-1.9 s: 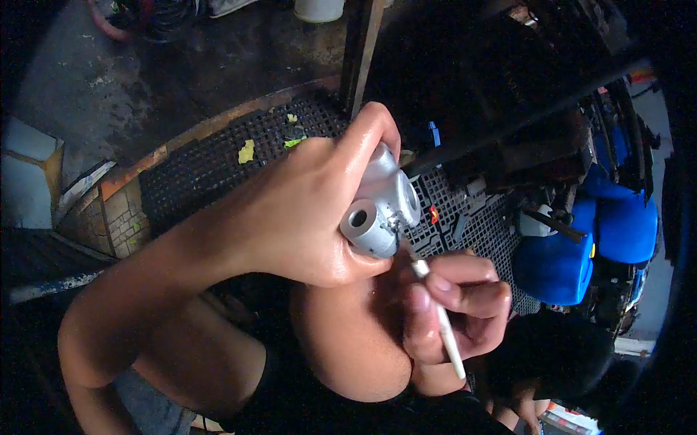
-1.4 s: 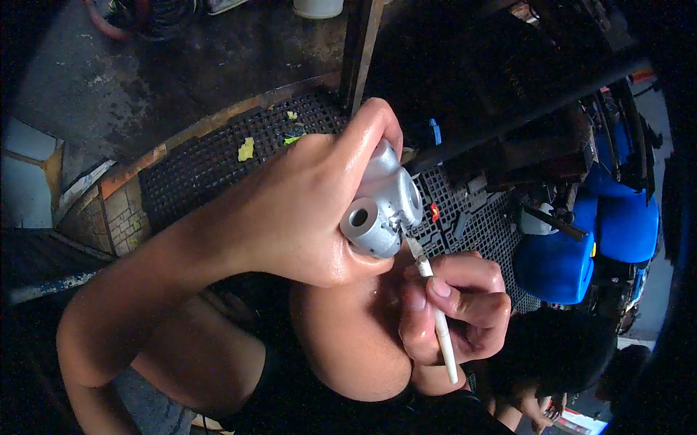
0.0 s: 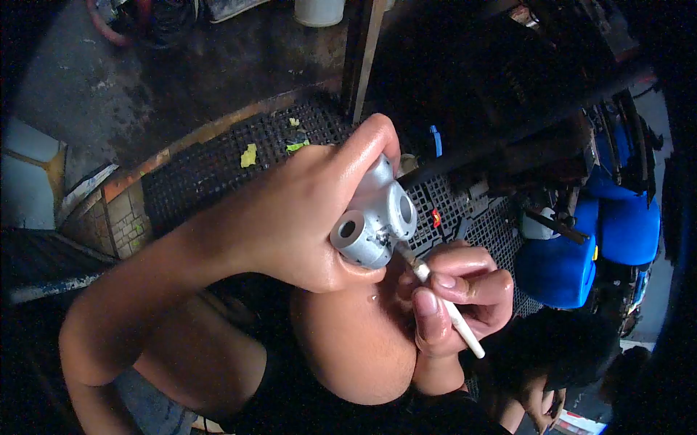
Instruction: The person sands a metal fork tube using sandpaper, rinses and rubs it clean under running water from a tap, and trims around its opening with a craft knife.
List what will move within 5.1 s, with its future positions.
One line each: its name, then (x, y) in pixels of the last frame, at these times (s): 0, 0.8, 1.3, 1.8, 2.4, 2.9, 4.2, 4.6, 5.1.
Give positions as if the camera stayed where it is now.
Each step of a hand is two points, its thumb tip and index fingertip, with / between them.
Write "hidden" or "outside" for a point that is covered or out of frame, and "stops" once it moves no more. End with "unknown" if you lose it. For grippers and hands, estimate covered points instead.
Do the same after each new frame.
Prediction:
silver metal fork tube: (375, 217) (350, 212) (353, 210) (353, 209) (355, 211) (355, 217) (361, 220) (370, 227) (369, 224)
white-handled craft knife: (440, 298) (433, 294) (428, 282) (434, 278) (433, 289) (431, 295) (433, 297) (439, 303) (432, 310)
left hand: (374, 260)/(387, 170) (369, 253)/(400, 154) (374, 251)/(396, 157) (380, 254)/(391, 164) (379, 247)/(390, 166) (382, 266)/(393, 173) (386, 266)/(399, 177) (387, 264)/(402, 177) (386, 257)/(393, 173)
right hand: (403, 291)/(440, 285) (415, 294)/(432, 282) (411, 284)/(428, 272) (423, 278)/(436, 266) (432, 283)/(427, 263) (424, 279)/(416, 264) (432, 287)/(424, 274) (435, 292)/(426, 278) (430, 297)/(433, 279)

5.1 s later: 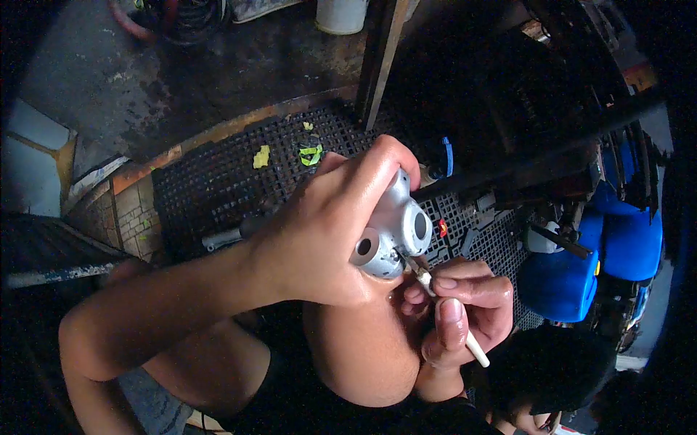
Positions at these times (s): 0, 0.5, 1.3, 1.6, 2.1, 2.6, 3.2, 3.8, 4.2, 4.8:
silver metal fork tube: (391, 229) (402, 223) (410, 213) (408, 213) (410, 215) (412, 214) (402, 213) (410, 214) (405, 214) (393, 229)
white-handled craft knife: (446, 311) (460, 306) (461, 284) (459, 278) (459, 279) (463, 278) (458, 274) (467, 279) (507, 283) (500, 266)
left hand: (404, 261)/(416, 183) (413, 259)/(417, 182) (406, 241)/(407, 178) (404, 243)/(402, 179) (400, 245)/(402, 179) (403, 253)/(406, 181) (415, 255)/(414, 180) (411, 247)/(408, 180) (418, 249)/(414, 181) (416, 290)/(406, 160)
right hand: (445, 299)/(448, 282) (468, 297)/(462, 281) (439, 275)/(447, 263) (444, 274)/(450, 260) (442, 276)/(449, 262) (446, 274)/(451, 265) (449, 270)/(451, 263) (453, 270)/(458, 263) (492, 295)/(491, 269) (498, 280)/(512, 237)

